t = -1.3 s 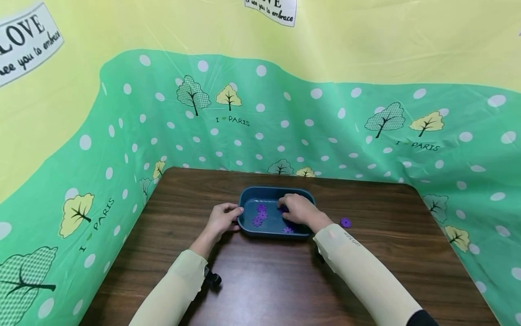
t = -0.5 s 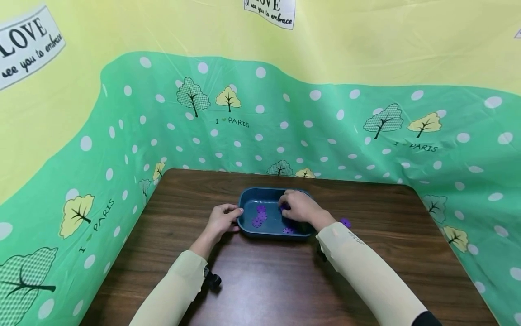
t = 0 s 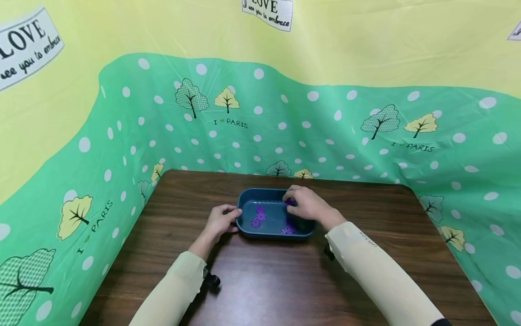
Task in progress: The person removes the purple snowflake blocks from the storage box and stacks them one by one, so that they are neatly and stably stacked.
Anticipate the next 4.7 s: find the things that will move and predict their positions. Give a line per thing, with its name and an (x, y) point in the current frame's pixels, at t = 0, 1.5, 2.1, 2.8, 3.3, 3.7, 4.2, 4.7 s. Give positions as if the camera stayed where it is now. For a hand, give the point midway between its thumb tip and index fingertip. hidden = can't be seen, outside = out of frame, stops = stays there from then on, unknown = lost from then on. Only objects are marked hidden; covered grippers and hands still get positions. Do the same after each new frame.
purple snowflake block: (290, 202) (327, 208) (341, 215) (342, 221) stops
right hand: (294, 205) (334, 210) (349, 217) (350, 223) unknown

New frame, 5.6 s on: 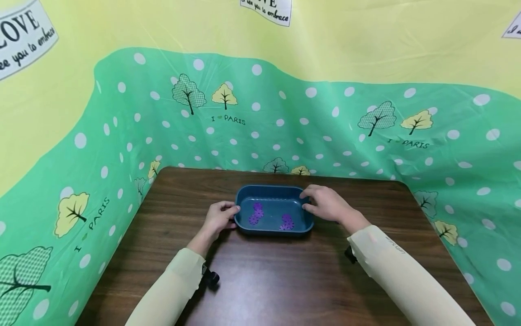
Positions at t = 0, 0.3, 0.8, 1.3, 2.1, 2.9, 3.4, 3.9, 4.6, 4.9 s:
right hand: (310, 203) (304, 206) (293, 214) (290, 222) (286, 224) stops

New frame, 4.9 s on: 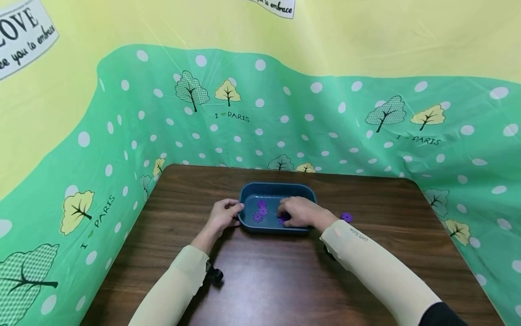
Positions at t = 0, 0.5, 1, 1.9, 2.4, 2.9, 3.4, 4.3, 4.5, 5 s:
purple snowflake block: (282, 220) (281, 219) (285, 214) (306, 205) (320, 204) (335, 207) (345, 213) (346, 218) stops
right hand: (288, 222) (288, 222) (291, 217) (310, 208) (326, 206) (342, 210) (354, 216) stops

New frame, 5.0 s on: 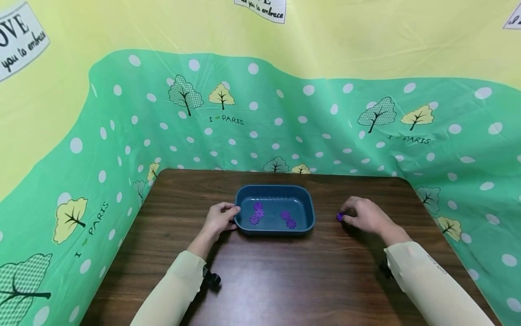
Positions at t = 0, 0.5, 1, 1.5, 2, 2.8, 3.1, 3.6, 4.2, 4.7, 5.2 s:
right hand: (351, 216) (344, 209) (327, 202) (311, 200) (300, 202) (288, 215) (289, 217) (287, 218) (289, 218) (288, 217) (288, 212)

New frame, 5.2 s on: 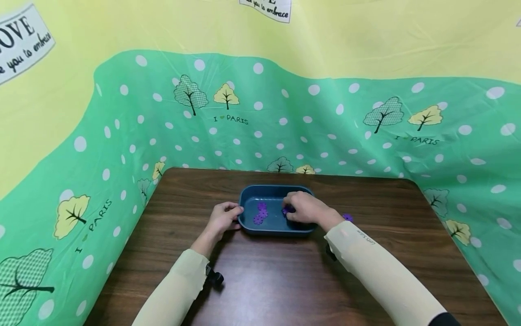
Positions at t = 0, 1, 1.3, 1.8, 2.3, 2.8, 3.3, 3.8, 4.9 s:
purple snowflake block: (287, 210) (310, 203) (317, 204) (336, 209) (345, 214) (346, 217) stops
right hand: (292, 212) (315, 206) (323, 206) (345, 211) (355, 217) (356, 219) (355, 220) (355, 222) (354, 217)

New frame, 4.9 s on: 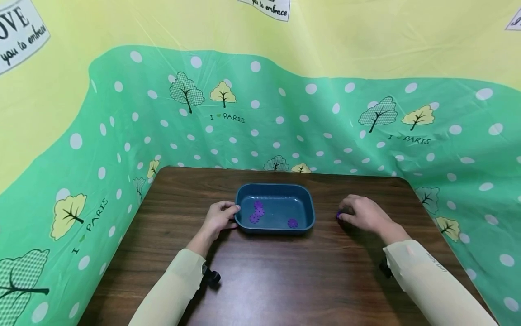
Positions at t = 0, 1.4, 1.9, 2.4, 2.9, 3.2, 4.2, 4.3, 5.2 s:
purple snowflake block: (292, 223) (292, 223) (292, 223) (291, 220) (289, 218) (288, 217) (289, 216) (289, 216) (288, 211)
right hand: (349, 215) (306, 206) (298, 215) (295, 221) (294, 221) (295, 222) (294, 221) (294, 221) (294, 214)

